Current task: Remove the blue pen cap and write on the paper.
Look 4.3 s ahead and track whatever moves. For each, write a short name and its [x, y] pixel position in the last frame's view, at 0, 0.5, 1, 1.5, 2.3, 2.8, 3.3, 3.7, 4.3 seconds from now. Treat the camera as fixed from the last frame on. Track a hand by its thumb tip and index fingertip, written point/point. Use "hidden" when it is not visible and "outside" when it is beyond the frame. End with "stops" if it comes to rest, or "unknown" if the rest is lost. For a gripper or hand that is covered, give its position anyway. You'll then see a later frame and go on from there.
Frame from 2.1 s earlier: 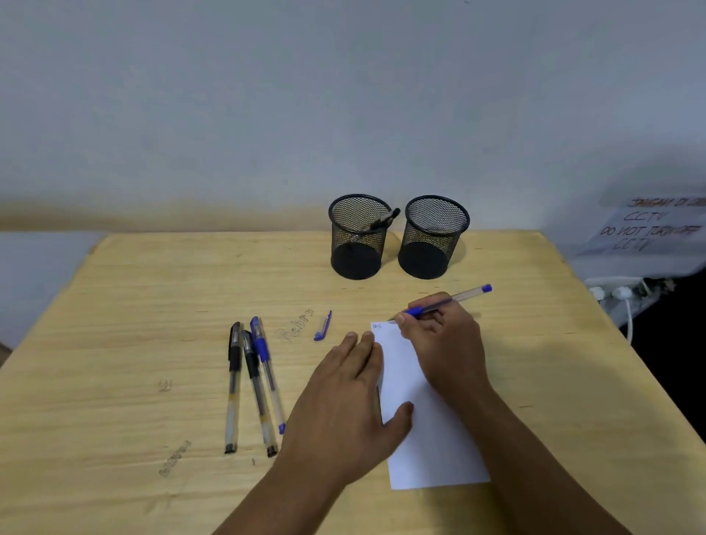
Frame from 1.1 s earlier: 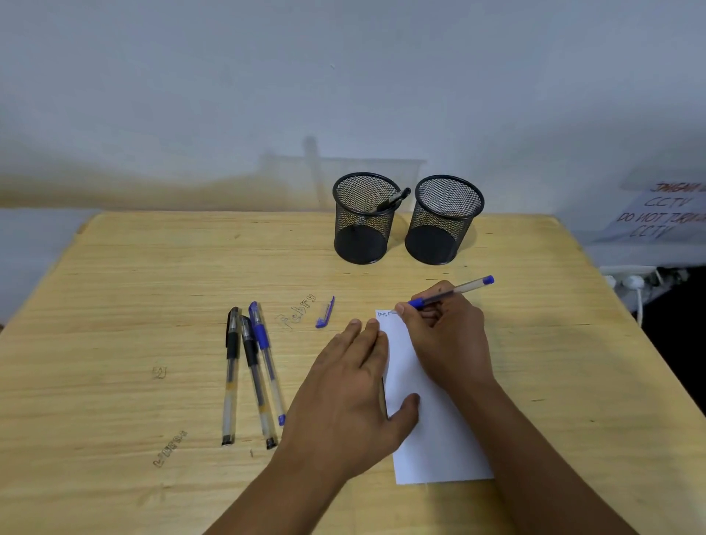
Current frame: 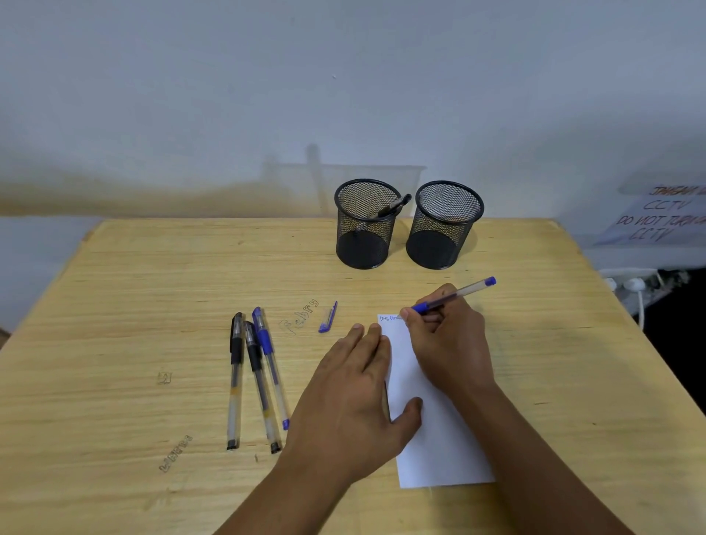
blue gel pen: [449, 298] [457, 297] [453, 297] [468, 297] [481, 320] [502, 342] [488, 372] [484, 391] [491, 297]
blue pen cap: [329, 318] [329, 318] [329, 318] [329, 318] [332, 317] [367, 339] [398, 387] [409, 401] [425, 327]
left hand: [419, 397]/[386, 325] [421, 397]/[388, 323] [420, 396]/[388, 321] [422, 397]/[388, 321] [350, 315]/[340, 296] [357, 339]/[365, 338] [389, 393]/[400, 383] [397, 401]/[413, 394] [421, 338]/[413, 305]
right hand: [405, 307]/[418, 311] [410, 304]/[423, 311] [409, 307]/[420, 310] [420, 298]/[431, 307] [435, 333]/[442, 331] [457, 345]/[455, 345] [441, 390]/[450, 378] [429, 404]/[437, 398] [444, 310]/[450, 303]

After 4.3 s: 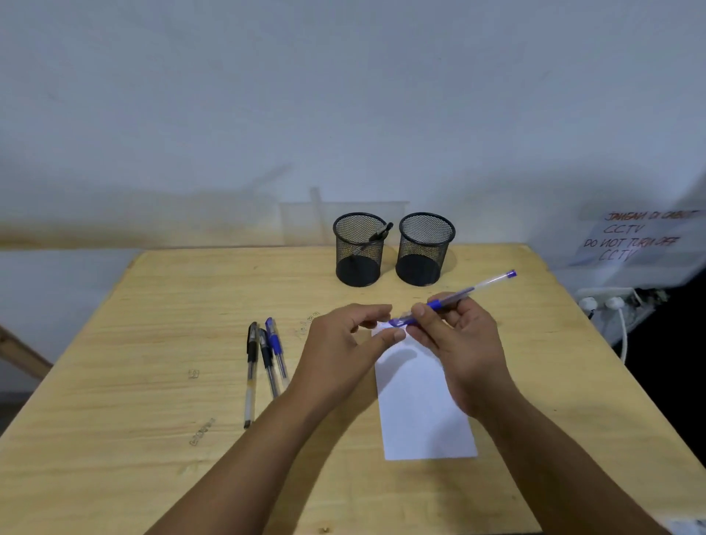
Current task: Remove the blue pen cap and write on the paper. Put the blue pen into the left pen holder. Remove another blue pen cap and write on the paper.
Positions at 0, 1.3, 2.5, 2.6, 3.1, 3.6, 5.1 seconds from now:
blue gel pen: [455, 298] [363, 243] stops
blue gel pen: [278, 352] [278, 352] [271, 370] [277, 367] [371, 366] [407, 364] [434, 366]
blue pen cap: hidden hidden hidden hidden hidden [363, 342] [340, 332]
left hand: [398, 330]/[393, 305] [366, 273]/[343, 261] [279, 313]/[275, 315] [284, 312]/[279, 312] [343, 332]/[340, 337] [370, 339]/[363, 340] [344, 329]/[354, 313]
right hand: [416, 307]/[422, 303] [406, 216]/[405, 194] [292, 381]/[290, 357] [302, 382]/[297, 358] [381, 367]/[377, 359] [388, 354]/[379, 354] [422, 342]/[421, 318]

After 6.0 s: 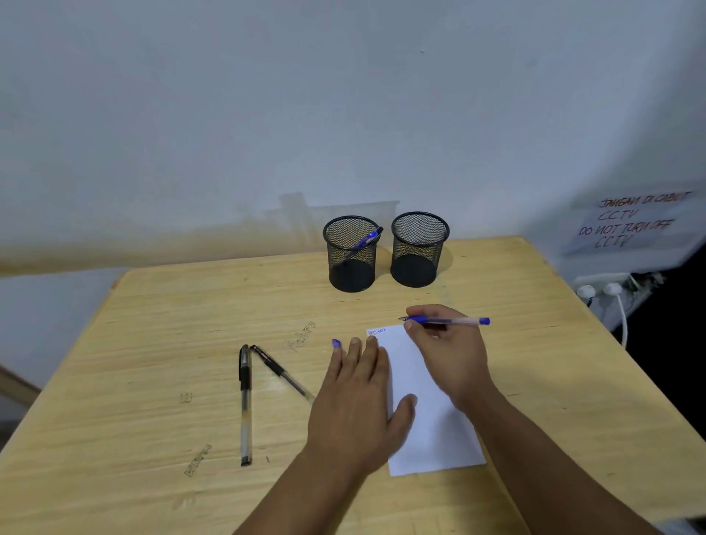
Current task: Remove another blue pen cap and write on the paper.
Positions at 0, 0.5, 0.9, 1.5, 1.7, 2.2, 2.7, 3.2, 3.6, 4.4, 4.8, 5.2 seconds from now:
blue gel pen: [446, 321] [435, 308] [434, 310] [431, 310] [434, 308] [434, 307] [432, 307] [437, 307] [439, 306] [467, 301] [459, 307] [459, 323]
blue pen cap: [336, 345] [336, 345] [336, 345] [336, 345] [336, 345] [336, 345] [336, 345] [336, 345] [336, 345] [336, 345] [336, 345] [330, 361]
left hand: [410, 391]/[381, 342] [412, 391]/[381, 335] [411, 398]/[379, 354] [410, 397]/[379, 353] [410, 397]/[379, 353] [411, 397]/[380, 354] [411, 397]/[380, 351] [411, 398]/[380, 354] [411, 396]/[380, 353] [382, 370]/[377, 330] [326, 361]/[336, 338] [331, 356]/[350, 337]
right hand: [410, 321]/[410, 313] [398, 315]/[407, 318] [395, 316]/[405, 318] [394, 318]/[404, 320] [396, 316]/[404, 319] [396, 317]/[406, 320] [396, 319]/[405, 320] [400, 316]/[408, 320] [401, 316]/[410, 319] [424, 299]/[424, 303] [414, 307]/[414, 309] [413, 330]/[419, 332]

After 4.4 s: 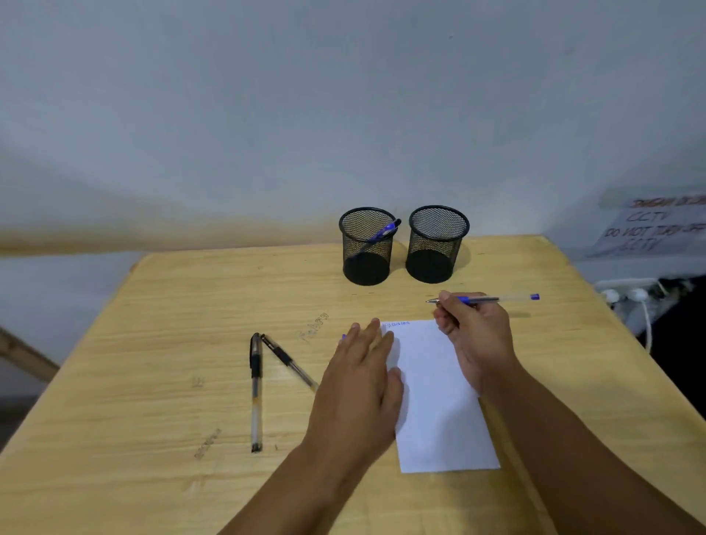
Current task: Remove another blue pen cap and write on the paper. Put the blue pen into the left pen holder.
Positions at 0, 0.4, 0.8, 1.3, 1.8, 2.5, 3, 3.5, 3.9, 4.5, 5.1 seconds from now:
blue gel pen: [485, 299] [476, 303] [474, 320] [468, 340] [461, 337] [455, 360] [472, 283] [423, 223] [403, 215] [377, 230] [377, 230]
black gel pen: [297, 370] [297, 370] [297, 370] [297, 370] [297, 370] [297, 370] [297, 370] [297, 370] [297, 370] [297, 370] [252, 382]
blue pen cap: [343, 338] [343, 338] [341, 353] [370, 347] [391, 347] [398, 358] [430, 307] hidden hidden hidden hidden
left hand: [394, 365]/[391, 324] [337, 353]/[348, 330] [342, 348]/[363, 330] [361, 356]/[367, 351] [381, 359]/[385, 349] [385, 365]/[394, 355] [390, 310]/[370, 277] [390, 268]/[362, 258] [382, 267]/[359, 253] [362, 281]/[357, 265] [238, 327]/[258, 312]
right hand: [441, 295]/[440, 298] [430, 302]/[430, 304] [428, 325]/[434, 328] [422, 356]/[432, 343] [420, 344]/[426, 339] [418, 364]/[419, 360] [451, 288]/[448, 287] [461, 221]/[457, 222] [417, 198]/[416, 198] [410, 242]/[415, 228] [275, 374]/[284, 353]

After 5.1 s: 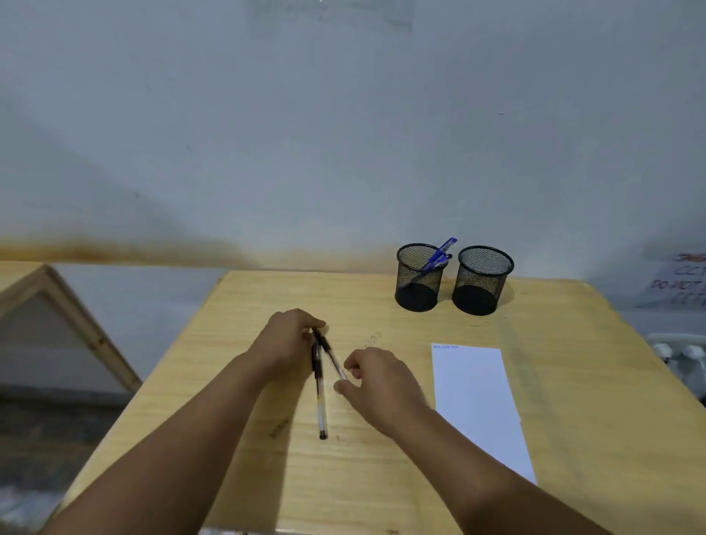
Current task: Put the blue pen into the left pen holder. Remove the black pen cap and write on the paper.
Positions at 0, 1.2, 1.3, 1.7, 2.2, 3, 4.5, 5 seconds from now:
black gel pen: [336, 366] [468, 369] [465, 361] [468, 363] [495, 365] [517, 333] [503, 328] [505, 328]
black pen cap: hidden [426, 351] [430, 350] [433, 348] [416, 330] [404, 324] stops
black gel pen: [320, 389] [320, 389] [320, 389] [320, 389] [339, 390] [334, 386] stops
left hand: [304, 336]/[321, 325] [420, 349]/[429, 341] [426, 349]/[435, 343] [428, 349]/[442, 348] [412, 336]/[416, 333] [450, 387]/[437, 333] [467, 418]/[444, 340] [467, 417]/[444, 341]
right hand: [338, 376]/[344, 360] [450, 358]/[438, 353] [450, 356]/[438, 353] [445, 355]/[442, 350] [492, 342]/[490, 307] [482, 339]/[478, 335] [466, 337]/[471, 340] [468, 336]/[472, 340]

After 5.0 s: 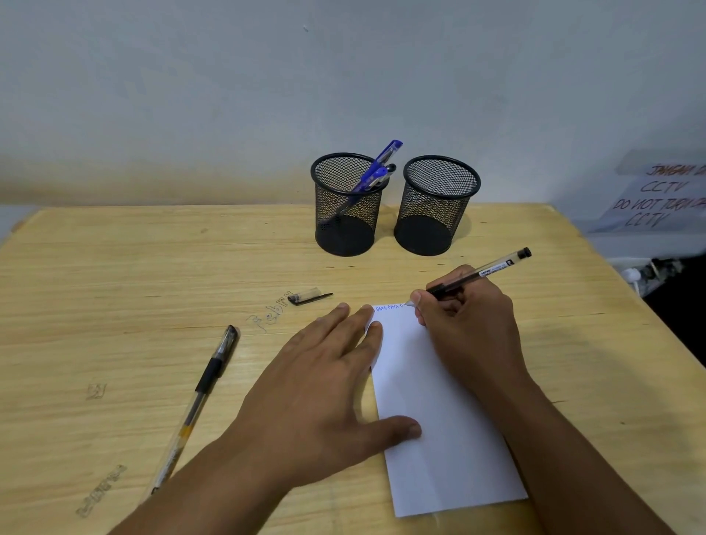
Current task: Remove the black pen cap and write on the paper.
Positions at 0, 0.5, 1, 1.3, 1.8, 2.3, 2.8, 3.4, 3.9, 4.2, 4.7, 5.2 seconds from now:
black gel pen: [472, 276] [472, 276] [473, 276] [476, 275] [479, 273] [498, 274] [506, 282] [471, 293] [460, 296] [452, 300] [450, 292] [502, 211]
black pen cap: [309, 297] [309, 297] [309, 297] [309, 297] [309, 297] [309, 297] [311, 305] [382, 314] [387, 320] [387, 322] [381, 323] [528, 269]
left hand: [423, 423]/[386, 301] [423, 421]/[386, 300] [422, 421]/[385, 299] [423, 420]/[386, 301] [424, 422]/[386, 300] [376, 339]/[372, 301] [304, 304]/[309, 291] [360, 308]/[370, 290] [363, 317]/[375, 299] [363, 316]/[376, 301] [367, 312]/[378, 299] [422, 277]/[398, 241]
right hand: [418, 289]/[423, 292] [418, 289]/[425, 294] [420, 289]/[428, 294] [422, 291]/[429, 294] [425, 288]/[432, 292] [439, 282]/[444, 287] [454, 274]/[452, 272] [423, 296]/[433, 290] [416, 305]/[423, 296] [416, 312]/[416, 296] [401, 307]/[406, 296] [486, 233]/[502, 206]

